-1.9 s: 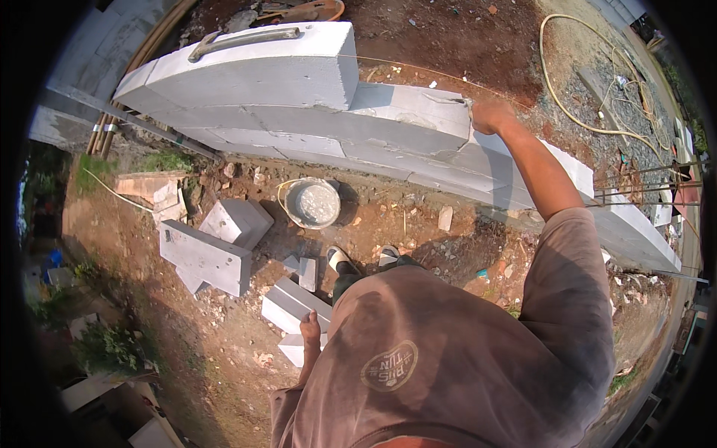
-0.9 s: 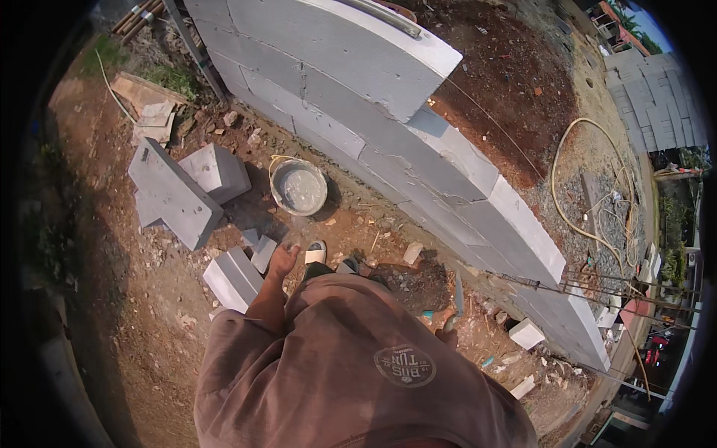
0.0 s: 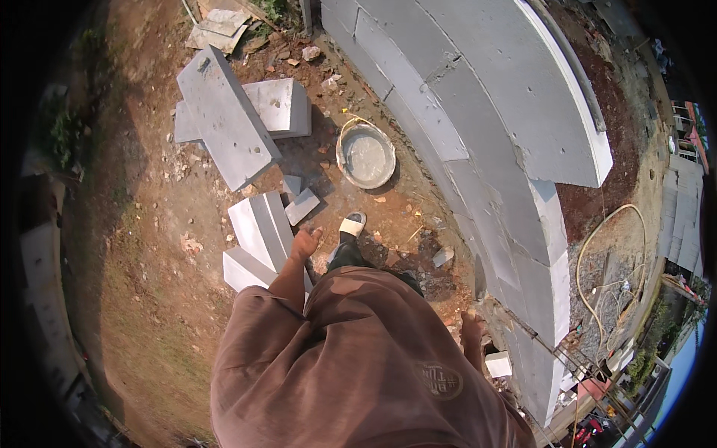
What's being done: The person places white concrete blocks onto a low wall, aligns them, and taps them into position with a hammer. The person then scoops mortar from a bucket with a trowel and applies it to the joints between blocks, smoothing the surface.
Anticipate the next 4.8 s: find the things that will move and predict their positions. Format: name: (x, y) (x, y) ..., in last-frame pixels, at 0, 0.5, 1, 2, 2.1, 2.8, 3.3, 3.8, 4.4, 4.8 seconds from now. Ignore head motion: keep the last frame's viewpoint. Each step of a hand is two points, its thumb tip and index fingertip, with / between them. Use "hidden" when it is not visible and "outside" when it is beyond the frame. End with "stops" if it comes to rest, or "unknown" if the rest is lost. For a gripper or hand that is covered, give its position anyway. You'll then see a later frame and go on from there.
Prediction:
steel trowel with wooden handle: (479, 283) (461, 339) (452, 330) (438, 324) (438, 323) (444, 314) (438, 313) (438, 317) (444, 315) (441, 348)
left hand: (320, 229)/(314, 229) (317, 221)/(311, 221) (350, 226)/(353, 229) (353, 276)/(350, 254) (354, 277)/(349, 254) (350, 292)/(342, 261) (337, 295)/(336, 266) (346, 306)/(345, 275) (363, 332)/(354, 299) (332, 183)/(320, 186)
right hand: (463, 315)/(467, 319) (438, 345)/(442, 354) (431, 343)/(431, 352) (419, 333)/(415, 342) (419, 331)/(416, 340) (428, 322)/(421, 332) (421, 324)/(416, 333) (421, 328)/(414, 336) (427, 330)/(425, 336) (426, 363)/(423, 371)

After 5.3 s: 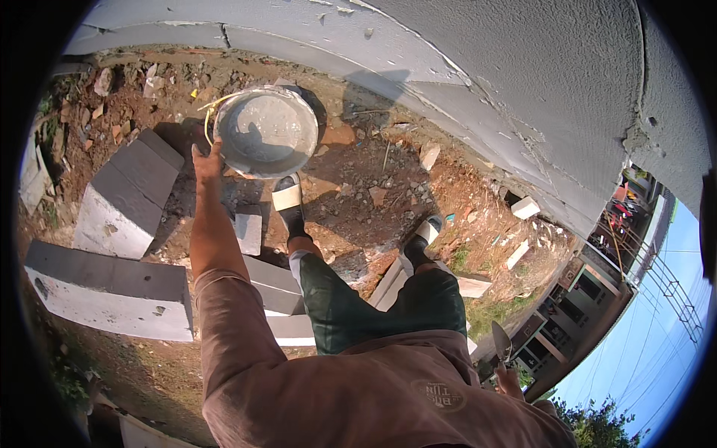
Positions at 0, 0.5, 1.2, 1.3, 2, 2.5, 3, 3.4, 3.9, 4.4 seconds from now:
steel trowel with wooden handle: (501, 345) (482, 321) (469, 324) (467, 324) (467, 275) (514, 248) (534, 247) (527, 260) (516, 249) (525, 252)
round mortar bucket with yellow handle: (266, 132) (269, 127) (387, 176) (405, 180) (421, 185) stops
left hand: (219, 137)/(200, 143) (286, 139)/(276, 147) (405, 164)/(393, 179) (417, 172)/(406, 184) (373, 184)/(364, 182) (349, 294)/(338, 300) (336, 313)/(337, 312) (361, 325)/(356, 320) (377, 346)/(368, 337) (391, 356)/(368, 348)
right hand: (496, 369)/(498, 378) (477, 346)/(479, 353) (470, 316)/(468, 319) (468, 319)/(465, 324) (457, 295)/(451, 298) (503, 268)/(501, 263) (524, 283)/(517, 268) (524, 290)/(516, 277) (512, 279)/(506, 270) (518, 284)/(514, 275)

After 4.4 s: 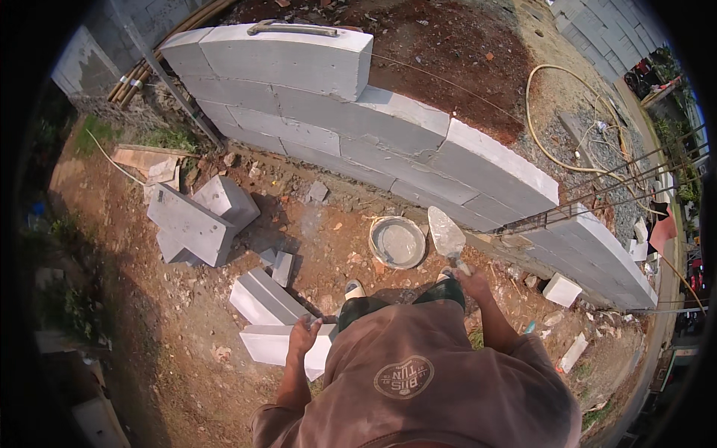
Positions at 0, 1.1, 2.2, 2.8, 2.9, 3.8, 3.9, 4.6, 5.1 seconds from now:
steel trowel with wooden handle: (447, 236) (391, 253) (400, 95) (446, 119) (442, 115) (462, 138) (446, 124) (429, 121) (426, 139)
left hand: (320, 323)/(308, 318) (369, 338)/(350, 333) (329, 339)/(310, 335) (324, 325)/(311, 322) (326, 322)/(312, 320) (318, 326)/(309, 326) (317, 323)/(309, 324) (319, 338)/(312, 341) (309, 348)/(300, 350)
right hand: (455, 272)/(460, 275) (395, 265)/(401, 266) (429, 115)/(438, 109) (465, 151)/(473, 145) (459, 148)/(467, 140) (467, 169)/(475, 160) (444, 161)/(456, 151) (424, 165)/(437, 148) (425, 181)/(438, 162)

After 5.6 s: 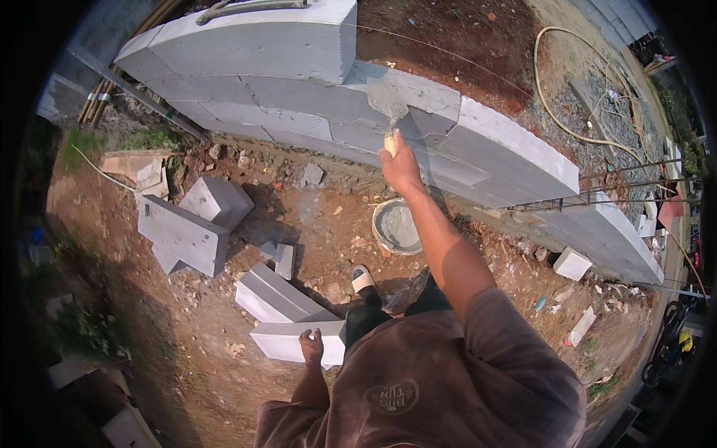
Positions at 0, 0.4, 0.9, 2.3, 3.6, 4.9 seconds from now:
steel trowel with wooden handle: (389, 103) (468, 120) (472, 141) (418, 227) (475, 154) (408, 240)
left hand: (318, 331)/(310, 332) (321, 342)/(315, 345) (317, 338)/(308, 340) (351, 370)/(341, 372) (327, 343)/(319, 343) (343, 359)/(337, 362)
right hand: (385, 152)/(405, 131) (464, 168)/(477, 148) (454, 186)/(472, 170) (419, 241)/(427, 239) (482, 205)/(492, 187) (426, 259)/(428, 263)

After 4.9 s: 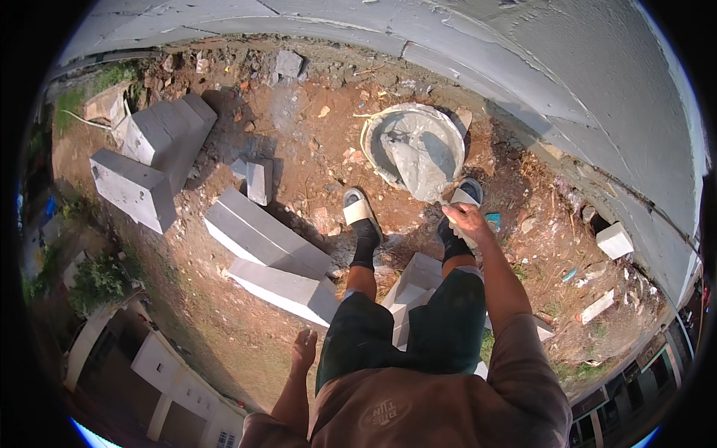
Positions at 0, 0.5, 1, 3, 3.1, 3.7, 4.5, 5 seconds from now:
steel trowel with wooden handle: (421, 174) (684, 125) (687, 170) (429, 184) (433, 185) (700, 168) (696, 172) hidden
left hand: (314, 334)/(309, 332) (308, 302)/(301, 295) (298, 302)/(294, 298) (316, 331)/(314, 330) (316, 332)/(314, 330) (305, 299)/(301, 295) (328, 253)/(327, 254) (313, 267)/(315, 267)
right hand: (445, 212)/(447, 214) (662, 233)/(673, 210) (636, 255)/(666, 235) (450, 227)/(451, 228) (458, 234)/(459, 234) (691, 244)/(701, 230) (678, 232)/(680, 219) (679, 240)/(675, 230)

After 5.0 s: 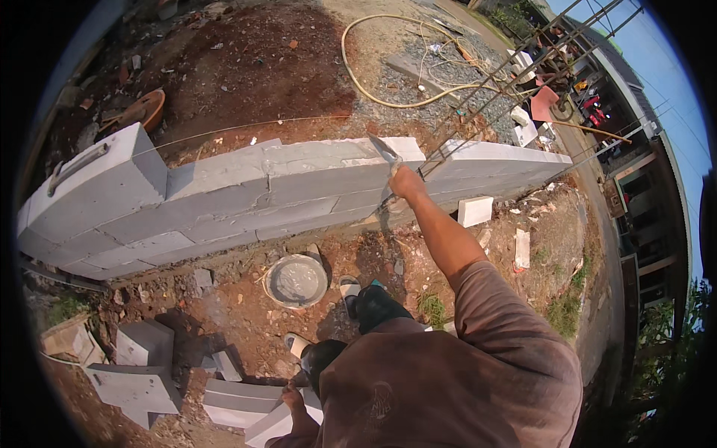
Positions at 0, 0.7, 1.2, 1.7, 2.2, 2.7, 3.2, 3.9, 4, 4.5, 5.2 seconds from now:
steel trowel with wooden handle: (387, 151) (374, 156) (302, 192) (306, 285) (299, 295) (307, 213) (325, 157) (335, 161) (350, 157) (371, 157) (371, 221)
left hand: (286, 381)/(288, 384) (281, 389)/(281, 392) (273, 408)/(272, 410) (317, 427)/(317, 431) (320, 435)/(320, 440) (304, 419)/(303, 421) (291, 411)/(292, 413) (289, 413)/(292, 416) (291, 415)/(293, 417) (282, 411)/(283, 413) (295, 402)/(290, 406)
right hand: (391, 182)/(393, 180) (390, 192)/(392, 176) (300, 239)/(313, 220) (318, 296)/(324, 293) (319, 304)/(324, 301) (345, 236)/(345, 235) (352, 175)/(357, 162) (363, 184)/(363, 168) (375, 183)/(377, 167) (390, 185)/(394, 172) (378, 253)/(381, 247)

